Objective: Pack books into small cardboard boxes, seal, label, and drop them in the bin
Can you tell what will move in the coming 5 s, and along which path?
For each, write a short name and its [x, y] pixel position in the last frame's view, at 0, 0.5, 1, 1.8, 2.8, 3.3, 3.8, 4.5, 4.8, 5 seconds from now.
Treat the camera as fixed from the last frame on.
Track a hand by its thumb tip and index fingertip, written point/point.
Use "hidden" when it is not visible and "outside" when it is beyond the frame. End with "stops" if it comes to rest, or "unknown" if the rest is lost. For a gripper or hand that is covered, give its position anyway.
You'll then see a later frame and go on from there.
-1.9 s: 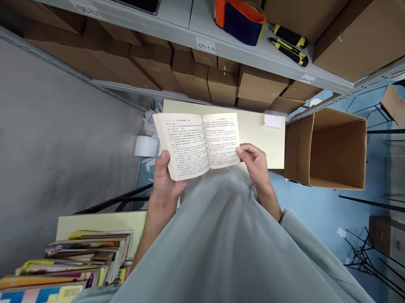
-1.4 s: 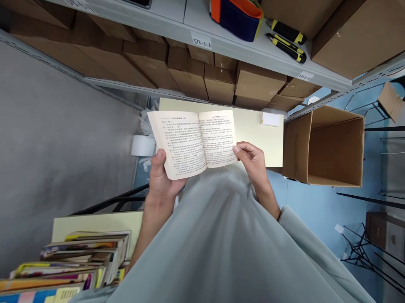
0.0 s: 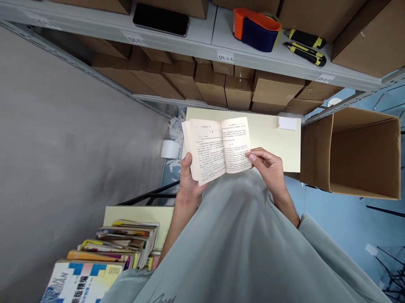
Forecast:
small pink paperback book: [220, 147] [217, 146] [219, 146] [221, 147] [222, 148] [224, 151] [239, 144] [232, 159] [238, 149] [244, 150]
left hand: [190, 151]/[205, 138] [200, 152]/[209, 145] [202, 151]/[214, 138] [224, 156]/[224, 146] [197, 150]/[213, 137] [200, 154]/[212, 138] [228, 154]/[225, 144] [224, 155]/[218, 149] [232, 158]/[226, 149] [251, 167]/[249, 159]
right hand: [249, 156]/[245, 157] [243, 159]/[240, 160] [240, 159]/[244, 160] [223, 167]/[231, 168] [251, 151]/[255, 156] [252, 153]/[256, 158] [245, 153]/[243, 151] [245, 158]/[240, 160] [245, 152]/[241, 149] [239, 156]/[236, 154]

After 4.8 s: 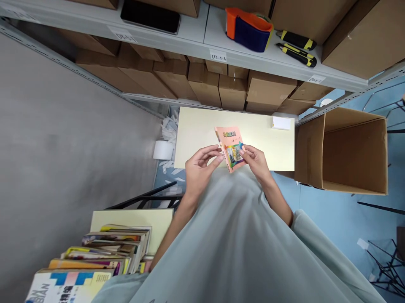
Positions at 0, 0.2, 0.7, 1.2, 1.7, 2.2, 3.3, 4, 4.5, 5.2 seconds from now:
small pink paperback book: [232, 148] [238, 149] [227, 147] [196, 137] [188, 125] [191, 121] stops
long translucent foam sheet: hidden hidden hidden [234, 155] [234, 155] [234, 155] [222, 154] [223, 152] [254, 154] [241, 150]
left hand: [225, 157]/[219, 148] [244, 166]/[243, 158] [219, 158]/[216, 147] [185, 141]/[183, 136] [177, 127]/[177, 124] [174, 138]/[175, 133] [200, 157]/[195, 154] [208, 156]/[208, 158] [258, 158]/[259, 160] [207, 154]/[195, 146]
right hand: [238, 151]/[235, 148] [233, 155]/[230, 153] [229, 152]/[228, 145] [196, 140]/[199, 138] [189, 129]/[190, 126] [217, 140]/[223, 141] [245, 154]/[246, 153] [244, 148]/[244, 151] [298, 144]/[295, 148] [283, 145]/[287, 145]

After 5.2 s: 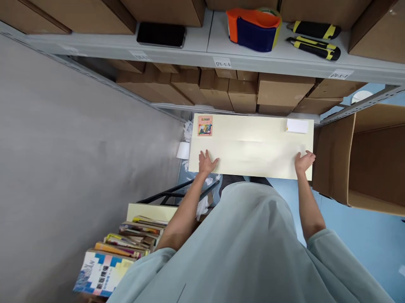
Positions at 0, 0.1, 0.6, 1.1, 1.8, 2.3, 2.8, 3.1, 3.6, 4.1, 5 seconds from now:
small pink paperback book: [205, 126] [205, 126] [205, 126] [205, 126] [213, 125] [281, 152] [288, 156] [289, 157] [290, 157] [286, 153] [274, 154]
long translucent foam sheet: [252, 156] [249, 156] [242, 154] [242, 154] [242, 154] [242, 154] [242, 154] [242, 154] [243, 155] [237, 152] [232, 154]
left hand: [218, 158]/[207, 150] [218, 156]/[206, 149] [214, 149]/[203, 143] [213, 150]/[202, 145] [212, 124]/[208, 125] [280, 151]/[276, 155] [280, 159]/[280, 161] [282, 159]/[279, 160] [282, 159]/[280, 160] [282, 156]/[283, 156] [262, 155]/[262, 156]
right hand: [299, 151]/[304, 151] [288, 150]/[297, 148] [270, 150]/[283, 145] [270, 151]/[283, 145] [270, 151]/[282, 147] [294, 154]/[281, 155] [293, 160]/[293, 161] [297, 160]/[298, 161] [299, 160]/[298, 162] [288, 160]/[286, 161] [271, 166]/[269, 162]

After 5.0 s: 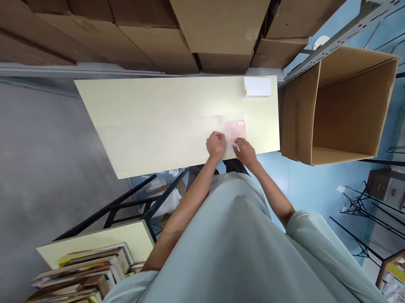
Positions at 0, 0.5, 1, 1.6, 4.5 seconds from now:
yellow and black utility knife: outside outside outside [240, 32] [227, 142]
left hand: [222, 135]/[222, 136] [235, 95]/[237, 93] outside [232, 62]/[228, 65] unknown
right hand: [235, 146]/[233, 142] [253, 94]/[250, 87] outside [251, 61]/[254, 52] [233, 147]/[230, 138]

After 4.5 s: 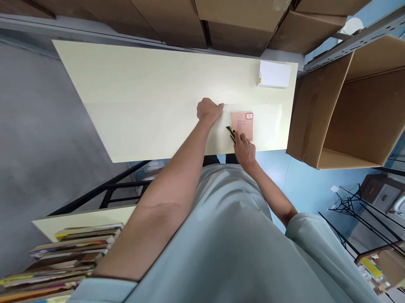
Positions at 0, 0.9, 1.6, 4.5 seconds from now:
small pink paperback book: [242, 126] [242, 126] [242, 126] [256, 133]
short translucent foam wrap piece: hidden [249, 130] [249, 130] [264, 131]
yellow and black utility knife: [233, 136] [234, 159] outside hidden
right hand: [238, 142]/[235, 132] [242, 164]/[236, 155] outside [287, 131]/[284, 136]

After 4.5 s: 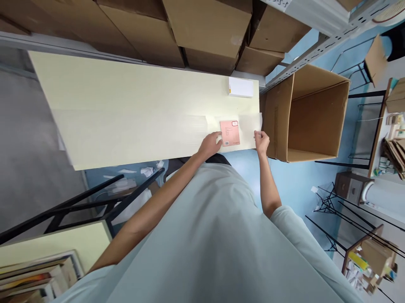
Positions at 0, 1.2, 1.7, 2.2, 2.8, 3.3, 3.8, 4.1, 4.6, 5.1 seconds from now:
small pink paperback book: [230, 133] [227, 133] [216, 129] [126, 122] outside outside outside outside [1, 108] outside
short translucent foam wrap piece: [238, 132] [225, 133] [218, 130] [147, 124] [28, 104] [22, 116] [5, 106] [31, 112] [67, 115] [43, 103]
left hand: [220, 140]/[221, 132] [216, 136]/[216, 137] [203, 131]/[203, 133] [100, 123]/[127, 123] outside/[40, 110] [4, 117]/[38, 121] outside/[10, 109] outside/[18, 110] outside/[44, 109] [0, 111]/[10, 99]
right hand: [256, 130]/[255, 135] [228, 132]/[236, 133] [224, 128]/[227, 126] [141, 119]/[159, 113] outside/[51, 95] outside/[37, 113] outside/[36, 71] [28, 121]/[62, 81] [68, 123]/[86, 91] [34, 105]/[45, 82]

